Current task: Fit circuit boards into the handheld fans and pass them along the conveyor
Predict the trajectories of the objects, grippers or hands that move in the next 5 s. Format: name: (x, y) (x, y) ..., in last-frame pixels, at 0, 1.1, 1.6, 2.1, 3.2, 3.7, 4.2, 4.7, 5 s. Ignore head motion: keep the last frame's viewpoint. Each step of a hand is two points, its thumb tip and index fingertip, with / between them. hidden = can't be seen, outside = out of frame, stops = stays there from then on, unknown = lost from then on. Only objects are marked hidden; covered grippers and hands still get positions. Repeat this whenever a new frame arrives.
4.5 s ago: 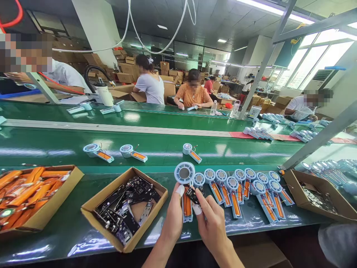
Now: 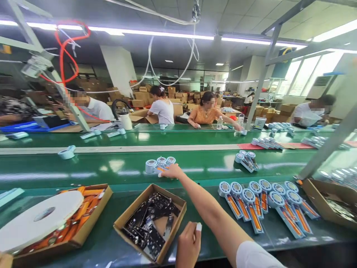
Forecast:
light blue fan with orange battery: hidden (202, 212) (203, 216) (200, 219) (201, 228) (199, 229) (200, 230) (202, 229) (198, 228)
black circuit board: hidden hidden (174, 223) (186, 238) (189, 250) (194, 246) (193, 247) (189, 247) (187, 249)
left hand: (195, 228)/(199, 234) (165, 217)/(169, 217) (174, 218)/(172, 224) (189, 236)/(184, 233) (198, 244)/(196, 249) (193, 248)/(197, 263) (190, 252)/(196, 260) (187, 253)/(189, 240) (188, 250)/(190, 244)

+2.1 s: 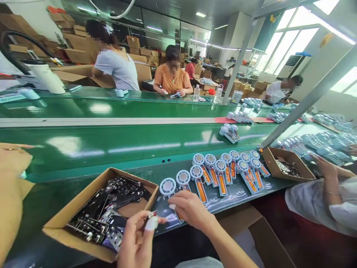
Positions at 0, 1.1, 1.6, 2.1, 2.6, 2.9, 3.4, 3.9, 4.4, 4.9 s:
light blue fan with orange battery: (170, 194) (171, 202) stops
black circuit board: (151, 217) (157, 223) (163, 218) (163, 218) (158, 219) (155, 223) (156, 219) (163, 217) (156, 223) (153, 224)
left hand: (153, 216)/(149, 211) (167, 217)/(165, 220) (162, 220)/(166, 230) (158, 224)/(165, 228) (155, 225)/(159, 212) (155, 224)/(159, 217) (162, 218)/(164, 216) (160, 225)/(165, 212) (157, 221)/(166, 213) (159, 220)/(162, 212)
right hand: (173, 203)/(166, 204) (172, 211)/(164, 214) (172, 211)/(169, 217) (170, 211)/(163, 213) (185, 201)/(180, 194) (167, 211)/(160, 213) (170, 212)/(163, 214) (169, 210)/(170, 218) (169, 209)/(162, 212) (168, 209)/(165, 213)

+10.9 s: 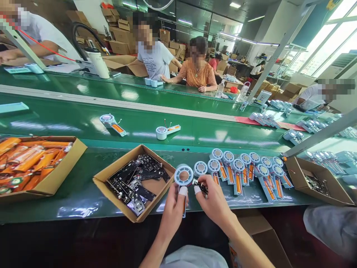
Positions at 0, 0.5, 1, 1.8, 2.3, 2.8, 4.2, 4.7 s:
light blue fan with orange battery: (201, 170) (201, 170) (201, 170) (201, 170) (201, 170) (207, 178) (195, 199) (197, 195)
black circuit board: (203, 189) (196, 202) (197, 201) (186, 202) (192, 191) (175, 188) stops
black circuit board: hidden hidden hidden hidden hidden hidden (179, 215) (187, 205)
left hand: (184, 187)/(186, 186) (184, 187)/(191, 184) (191, 194)/(189, 184) (182, 187)/(181, 179) (164, 185)/(169, 191) (141, 168)/(143, 168) (185, 231)/(178, 213) (189, 205)/(195, 206)
right hand: (198, 190)/(196, 183) (187, 206)/(192, 217) (196, 190)/(196, 208) (190, 205)/(185, 182) (195, 201)/(195, 181) (212, 188)/(207, 183) (198, 208)/(190, 208) (204, 189)/(199, 189)

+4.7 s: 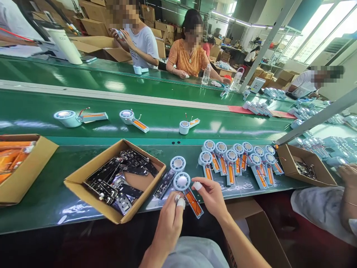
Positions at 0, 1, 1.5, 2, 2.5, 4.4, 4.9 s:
light blue fan with orange battery: (186, 191) (196, 175) (135, 169) (60, 162) stops
light blue fan with orange battery: (207, 165) (207, 165) (207, 165) (207, 165) (195, 174) (195, 177) (194, 177)
black circuit board: (178, 199) (171, 192) (174, 189) (175, 187) (179, 186) (178, 188) (179, 189)
left hand: (181, 200)/(187, 200) (174, 192)/(181, 194) unknown
right hand: (196, 183)/(190, 183) (195, 181)/(196, 159) unknown

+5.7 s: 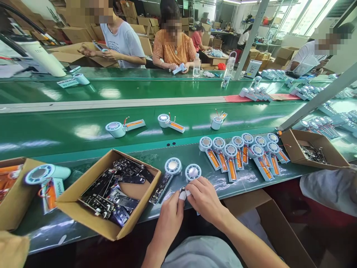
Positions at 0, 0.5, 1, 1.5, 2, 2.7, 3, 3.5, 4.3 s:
black circuit board: (181, 192) (183, 193) (175, 194) (178, 192) (175, 196) (177, 195) (180, 194) (180, 196) hidden
left hand: (182, 195)/(184, 205) (181, 197)/(184, 206) (175, 196)/(178, 190) (175, 195)/(182, 187) (174, 196)/(177, 191) (185, 191)/(187, 194) (181, 194)/(181, 184) (183, 195)/(189, 187) (180, 200)/(190, 179)
right hand: (189, 189)/(186, 193) (190, 188)/(184, 191) (203, 180)/(199, 180) (201, 182)/(199, 179) (191, 178)/(187, 177) (192, 190)/(183, 193) (192, 184)/(184, 187) (192, 184)/(184, 186) (202, 184)/(202, 181)

